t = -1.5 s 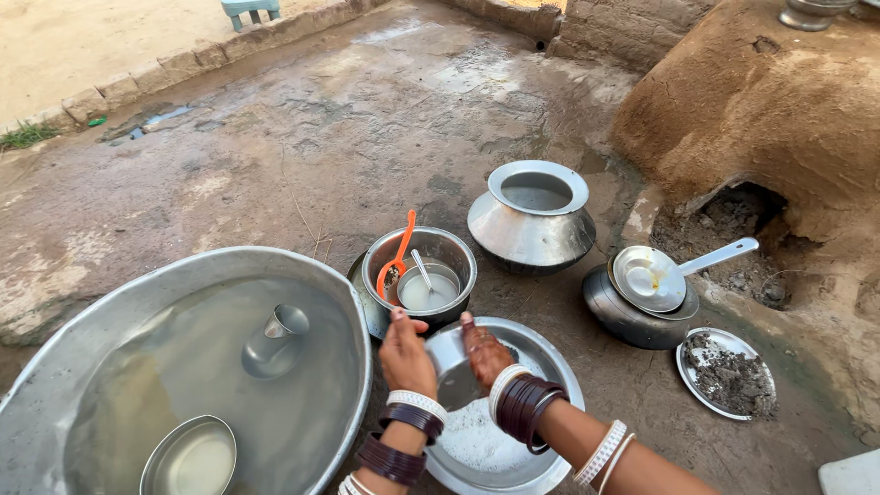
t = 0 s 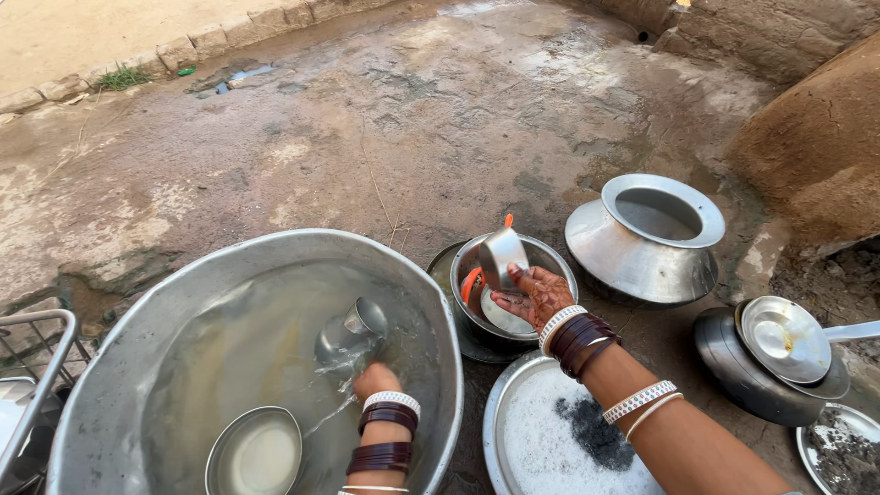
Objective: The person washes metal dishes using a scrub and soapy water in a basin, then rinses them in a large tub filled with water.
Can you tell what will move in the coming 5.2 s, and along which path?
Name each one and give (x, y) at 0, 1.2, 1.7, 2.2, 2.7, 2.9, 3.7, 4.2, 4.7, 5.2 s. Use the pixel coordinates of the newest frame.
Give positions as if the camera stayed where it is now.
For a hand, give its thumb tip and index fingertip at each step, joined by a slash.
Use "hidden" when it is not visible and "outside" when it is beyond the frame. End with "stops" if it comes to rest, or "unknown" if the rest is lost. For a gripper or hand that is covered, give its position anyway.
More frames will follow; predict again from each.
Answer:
small steel bowl: (503, 257) (402, 338) (347, 427) stops
steel spoon: (501, 278) (501, 278) (501, 278) (501, 278) (501, 278) (506, 282) (536, 288) (575, 417) (549, 414) (596, 442)
dark scrubbing pad: (597, 430) (597, 430) (597, 430) (597, 430) (597, 430) (597, 430) (597, 430) (597, 430) (585, 446) (599, 433)
left hand: (379, 360)/(382, 355) (401, 341)/(384, 336) (404, 394)/(397, 389) (450, 293)/(470, 294) (501, 300)/(497, 281) (505, 303)/(502, 284) (518, 324)/(514, 300) (572, 436)/(566, 411) (553, 456)/(548, 438) (596, 480)/(592, 466)
right hand: (519, 266)/(512, 271) (463, 317)/(453, 330) (460, 332)/(455, 341) (504, 285)/(498, 290) (508, 296)/(509, 293) (508, 319)/(511, 315) (531, 312)/(528, 286) (589, 422)/(585, 412) (587, 474)/(588, 446) (593, 447)/(586, 429)

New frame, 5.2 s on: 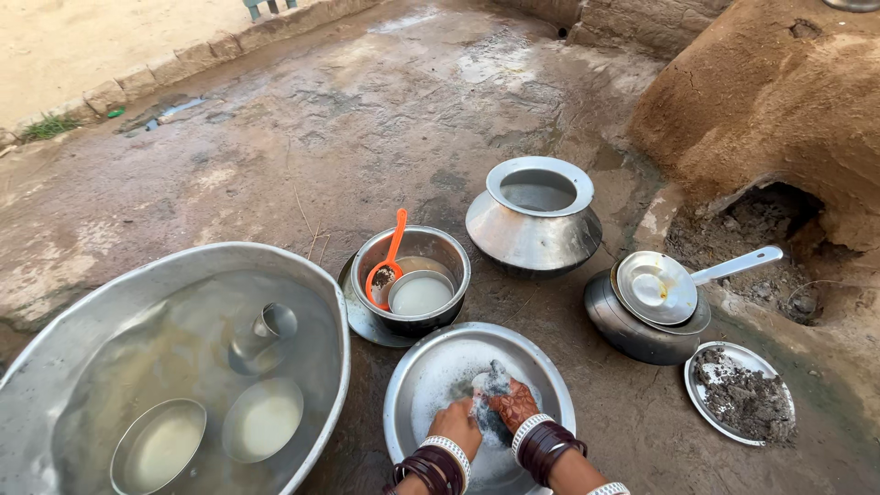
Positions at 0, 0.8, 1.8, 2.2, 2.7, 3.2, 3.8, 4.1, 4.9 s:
steel spoon: (477, 391) (482, 374) (417, 357) (396, 363) (388, 325) (365, 308) (354, 308) hidden hidden
dark scrubbing pad: (492, 386) (497, 366) (434, 410) stops
left hand: (470, 421)/(471, 412) (471, 403)/(480, 377) (399, 339)/(421, 391) (297, 330)/(301, 321) (343, 270)/(356, 264) (355, 290)/(361, 294) (289, 329)/(288, 314) (291, 320)/(303, 320) (371, 282)/(372, 274)
right hand: (481, 398)/(479, 385) (493, 385)/(507, 342) (398, 340)/(401, 340) (382, 295)/(373, 316) (383, 286)/(377, 276) (363, 251)/(356, 275) (348, 279)/(342, 300) (377, 271)/(376, 290) (394, 323)/(403, 309)

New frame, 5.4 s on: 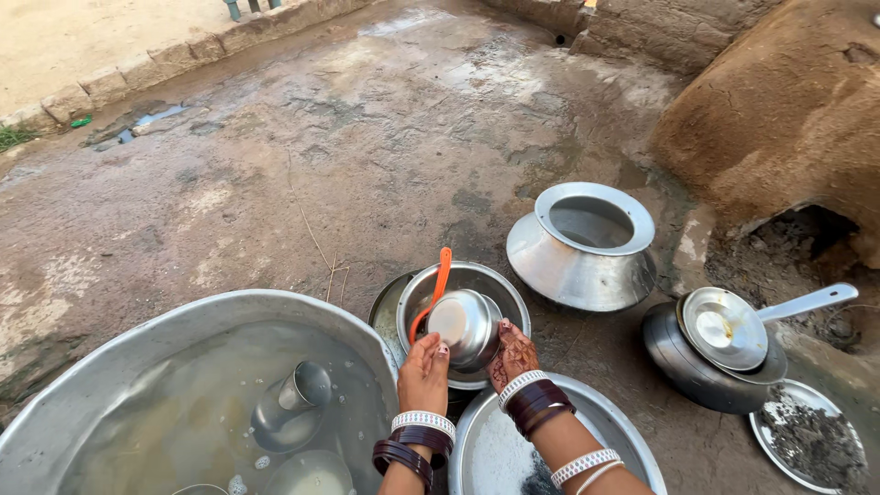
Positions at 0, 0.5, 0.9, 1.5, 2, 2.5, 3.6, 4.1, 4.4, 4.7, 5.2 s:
wider steel bowl: (463, 327) (508, 410) (509, 438) (520, 460) (536, 473) (546, 491) (537, 461) (546, 469) (534, 458) (545, 458) (549, 442)
dark scrubbing pad: (540, 480) (540, 480) (553, 484) (567, 446) (564, 445) (562, 445) (594, 446) (526, 437) (529, 447) (524, 458) (532, 435)
left hand: (443, 350)/(438, 337) (462, 370)/(479, 386) (467, 402)/(473, 422) (475, 407)/(488, 425) (519, 406)/(511, 465) (532, 418)/(496, 472) (502, 458)/(497, 403) (512, 435)/(508, 412) (501, 423)/(500, 406) (507, 428)/(512, 411) (510, 419)/(508, 412)
right hand: (504, 325)/(491, 326) (539, 419)/(526, 412) (534, 490)/(554, 449) (560, 448)/(559, 425) (524, 448)/(531, 425) (561, 430)/(564, 418) (581, 440)/(568, 441) (512, 441)/(526, 429) outside/(513, 449) outside/(495, 446) outside/(511, 435)

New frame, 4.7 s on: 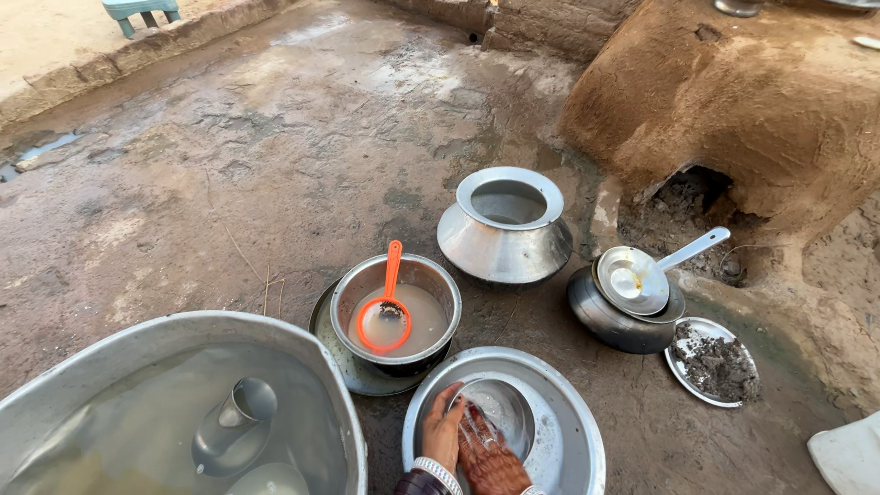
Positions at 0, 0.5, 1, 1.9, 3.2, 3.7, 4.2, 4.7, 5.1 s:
wider steel bowl: (492, 421) (491, 403) (492, 403) (475, 387) (465, 381) (476, 394) (498, 389) (491, 400) (481, 413)
dark scrubbing pad: (474, 425) (477, 402) (481, 398) (478, 378) (481, 381) (482, 388) (492, 377) (478, 406) (510, 362)
left hand: (458, 403)/(462, 387) (458, 393)/(456, 388) (463, 389)/(462, 385) (439, 377)/(443, 370) (436, 365)/(444, 363) (447, 383)/(451, 378) (468, 376)/(464, 370) (456, 370)/(472, 378) (425, 372)/(466, 382)
right hand: (464, 465)/(448, 421) (474, 467)/(461, 407) (484, 458)/(460, 396) (489, 435)/(456, 388) (505, 426)/(460, 403) (513, 443)/(465, 399) (492, 443)/(470, 376) (453, 452)/(459, 394) (491, 381)/(489, 371)

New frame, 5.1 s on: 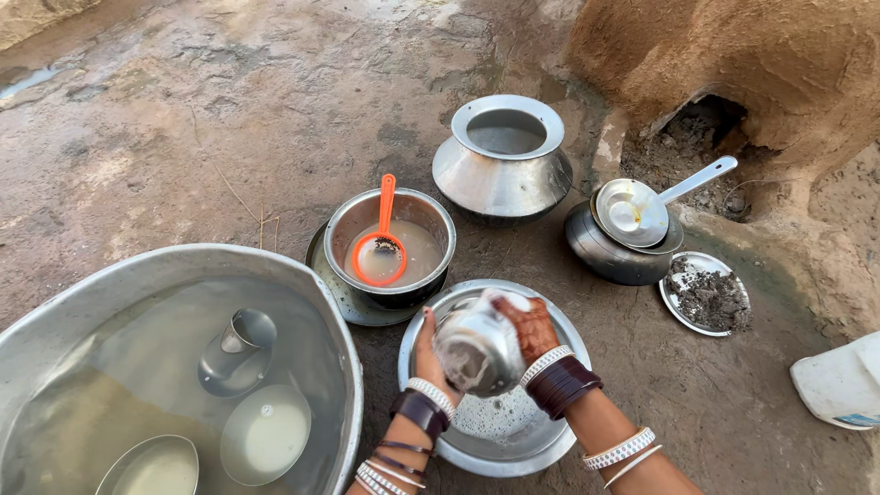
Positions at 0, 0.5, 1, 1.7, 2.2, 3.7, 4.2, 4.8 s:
dark scrubbing pad: (509, 302) (498, 319) (497, 332) (487, 339) hidden (486, 343) (473, 375) hidden
left hand: (423, 309)/(464, 319) (430, 307)/(452, 324) (476, 297)/(454, 292) (461, 293)/(459, 321) (419, 307)/(453, 326) (447, 324)/(453, 323) (452, 328)/(463, 336) (432, 336)/(445, 342)
right hand: (489, 319)/(488, 311) (480, 327)/(493, 302) (477, 327)/(490, 310) (466, 365)/(477, 317) (488, 381)/(500, 316) (492, 395)/(464, 368) (470, 398)/(468, 377) (519, 319)/(516, 335)

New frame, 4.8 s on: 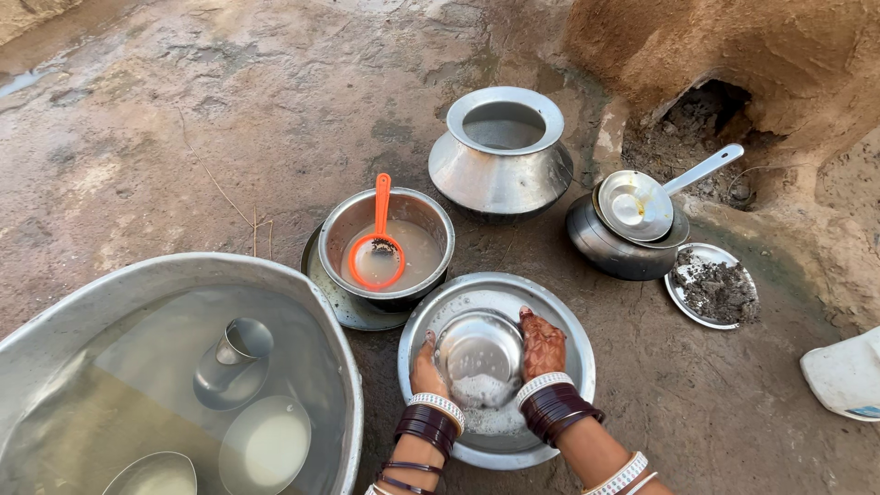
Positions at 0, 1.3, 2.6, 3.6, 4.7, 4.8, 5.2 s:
wider steel bowl: (480, 357) (470, 335) (373, 250) (333, 251) (82, 385) stops
orange plastic tea strainer: (380, 239) (380, 239) (380, 239) (380, 239) (380, 239) (380, 239) (374, 185)
left hand: (428, 338)/(442, 342) (393, 298)/(432, 312) (290, 281)/(296, 269) (293, 245)/(310, 245) (290, 270)/(317, 264) (347, 225)/(367, 221) (373, 238)/(370, 217)
right hand: (516, 317)/(514, 333) (508, 337)/(475, 334) (415, 244)/(405, 249) (395, 236)/(379, 237) (394, 229)/(384, 235) (381, 228)/(375, 232) (383, 224)/(369, 214)

